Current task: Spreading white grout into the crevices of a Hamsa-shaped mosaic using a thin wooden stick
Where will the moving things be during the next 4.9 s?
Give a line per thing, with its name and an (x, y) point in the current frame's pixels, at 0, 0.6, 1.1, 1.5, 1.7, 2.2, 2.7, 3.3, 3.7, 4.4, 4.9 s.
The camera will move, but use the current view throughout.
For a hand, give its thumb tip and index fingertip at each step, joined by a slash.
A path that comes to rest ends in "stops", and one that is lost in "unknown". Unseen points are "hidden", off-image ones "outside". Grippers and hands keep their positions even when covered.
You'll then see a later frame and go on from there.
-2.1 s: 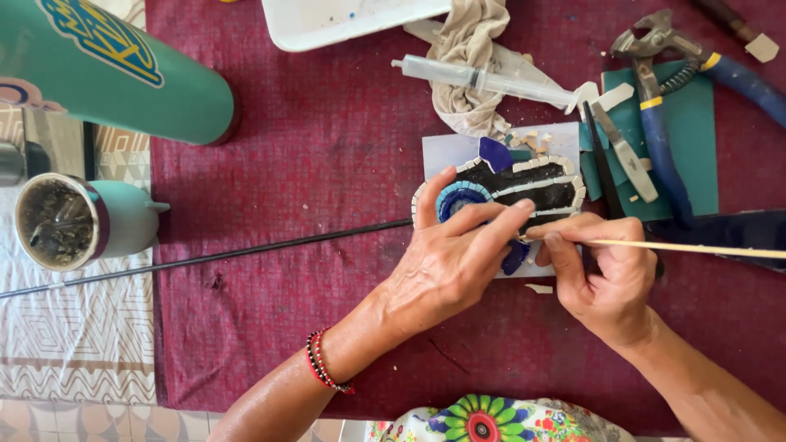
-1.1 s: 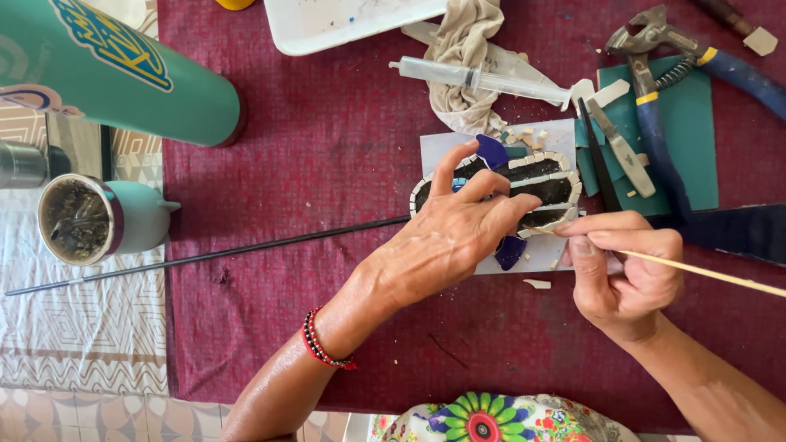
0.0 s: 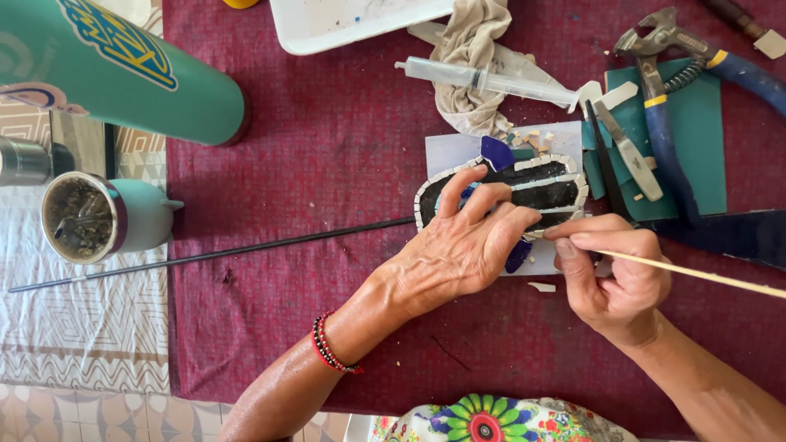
thin wooden stick: (675, 269) (673, 263) (674, 257) (676, 259) (673, 285) (672, 311) (679, 267) (679, 258) (675, 294) (682, 267) (678, 247)
left hand: (503, 220)/(532, 212) (501, 221)/(526, 213) (485, 216)/(511, 211) (489, 215)/(523, 213) (490, 215)/(529, 210) (494, 215)/(532, 203) (489, 211)/(527, 201) (496, 215)/(527, 195) (489, 219)/(532, 191) (500, 210)/(530, 187) (500, 212)/(525, 187)
right hand: (564, 242)/(584, 242) (556, 240)/(578, 240) (568, 236)/(590, 241) (555, 241)/(576, 238) (551, 248)/(571, 244) (549, 249)/(569, 250) (570, 239)/(594, 244) (557, 238)/(583, 236) (549, 249)/(574, 249) (568, 244)/(587, 244) (557, 235)/(583, 233)

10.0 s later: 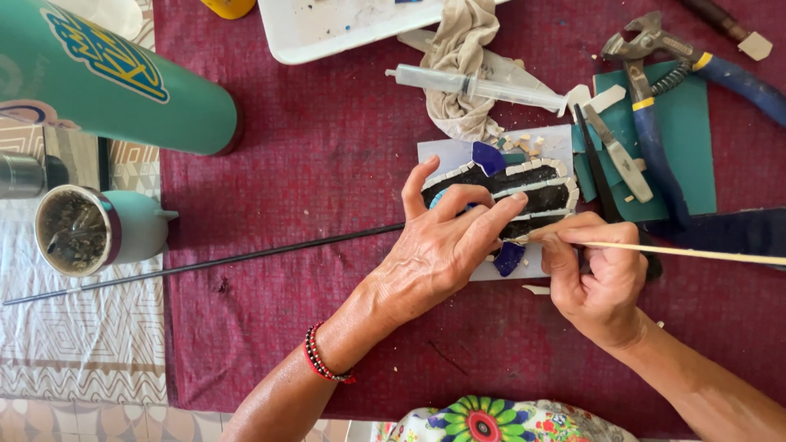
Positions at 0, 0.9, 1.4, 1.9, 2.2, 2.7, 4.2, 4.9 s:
thin wooden stick: (669, 250) (688, 249) (712, 230) (717, 191) (706, 203) (682, 212) (641, 246) (641, 242)
left hand: (494, 220)/(515, 195) (477, 221)/(534, 194) (494, 214)/(554, 208) (513, 213)/(554, 210) (516, 220)/(538, 224) (486, 211)/(515, 199) (519, 276)/(511, 248) (519, 272)/(511, 249)
right hand: (546, 237)/(572, 235) (582, 238)/(604, 237) (623, 222)/(647, 223) (597, 211)/(607, 207) (596, 213)/(605, 208) (560, 220)/(556, 220) (541, 240)/(544, 236) (541, 239)/(545, 235)

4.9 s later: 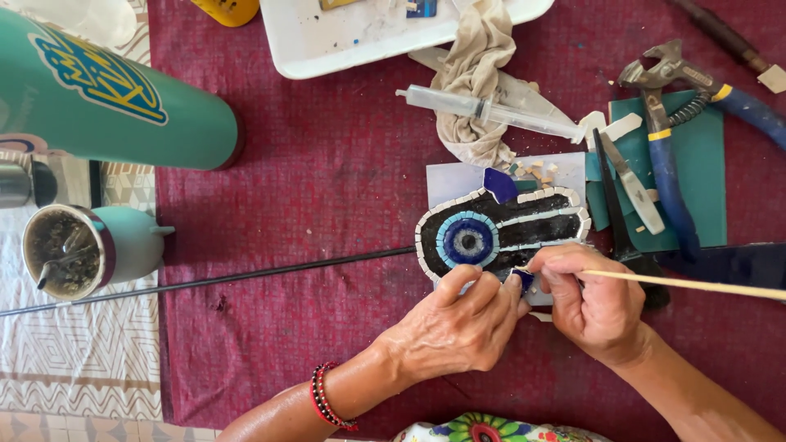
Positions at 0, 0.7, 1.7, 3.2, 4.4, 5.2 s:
thin wooden stick: (657, 281) (656, 313) (657, 261) (657, 273) (656, 279) (653, 289)
right hand: (553, 270)/(556, 267) (544, 275)/(547, 263) (551, 264)/(547, 258) (554, 267)/(563, 266) (567, 266)/(575, 269) (556, 268)/(563, 269)

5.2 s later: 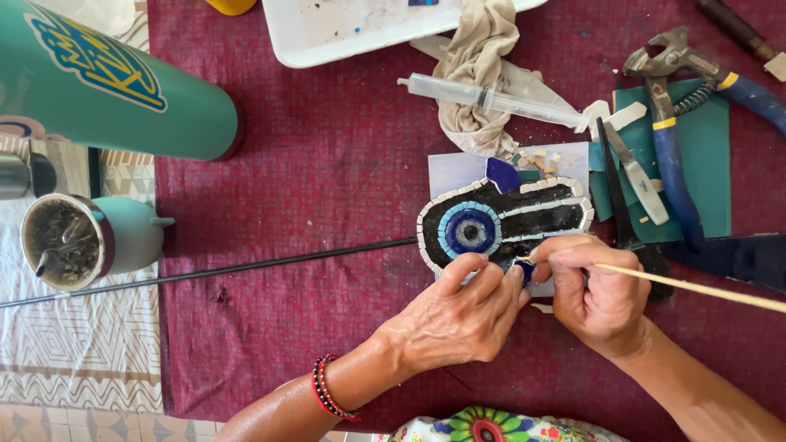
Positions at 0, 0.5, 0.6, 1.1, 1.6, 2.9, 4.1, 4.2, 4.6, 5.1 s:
thin wooden stick: (657, 279) (658, 280) (657, 280) (657, 283) (665, 272) (659, 276) (657, 359) (655, 355) (697, 317) (654, 323)
left hand: (530, 295)/(523, 274) (531, 296)/(525, 271) (531, 295)/(525, 272) (530, 298)/(525, 273) (530, 297)/(526, 271) (530, 295)/(525, 271) (512, 276)/(519, 273) (507, 279)/(507, 273) (497, 274)/(472, 269) (474, 244)/(484, 240)
right hand: (559, 259)/(566, 259) (564, 255)/(571, 255) (564, 255)/(570, 254) (565, 255)/(572, 255) (584, 247)/(586, 257) (568, 258)/(567, 264) (561, 305)/(554, 288) (554, 306)/(566, 309) (603, 242)/(635, 254) (588, 222)/(612, 251)

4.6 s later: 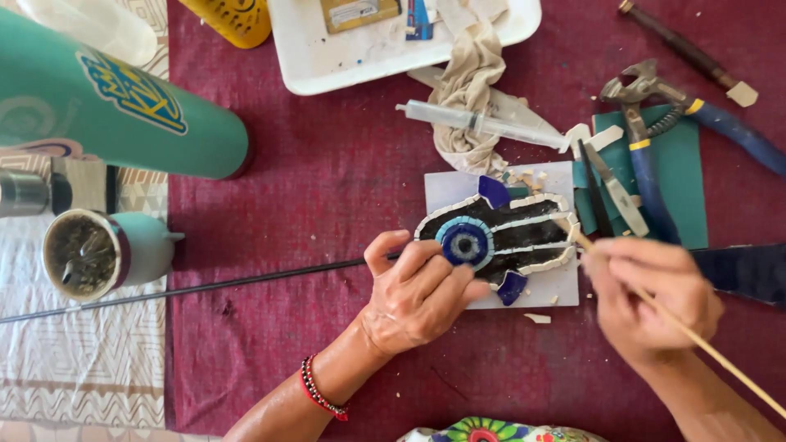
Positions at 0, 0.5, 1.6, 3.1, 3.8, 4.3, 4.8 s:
thin wooden stick: (675, 322) (636, 329) (578, 334) (600, 328) (573, 318) (563, 316) (558, 316)
left hand: (488, 282)/(465, 278) (466, 255)/(476, 251) (463, 255)/(474, 253) (463, 258)/(475, 256) (472, 298)/(476, 272) (473, 296)/(472, 282) (475, 297)/(474, 281)
right hand: (587, 253)/(617, 264) (572, 235)/(595, 261) (523, 254)/(541, 268) (536, 245)/(550, 264) (482, 246)/(500, 258) (480, 242)/(497, 251) (491, 237)/(506, 251)

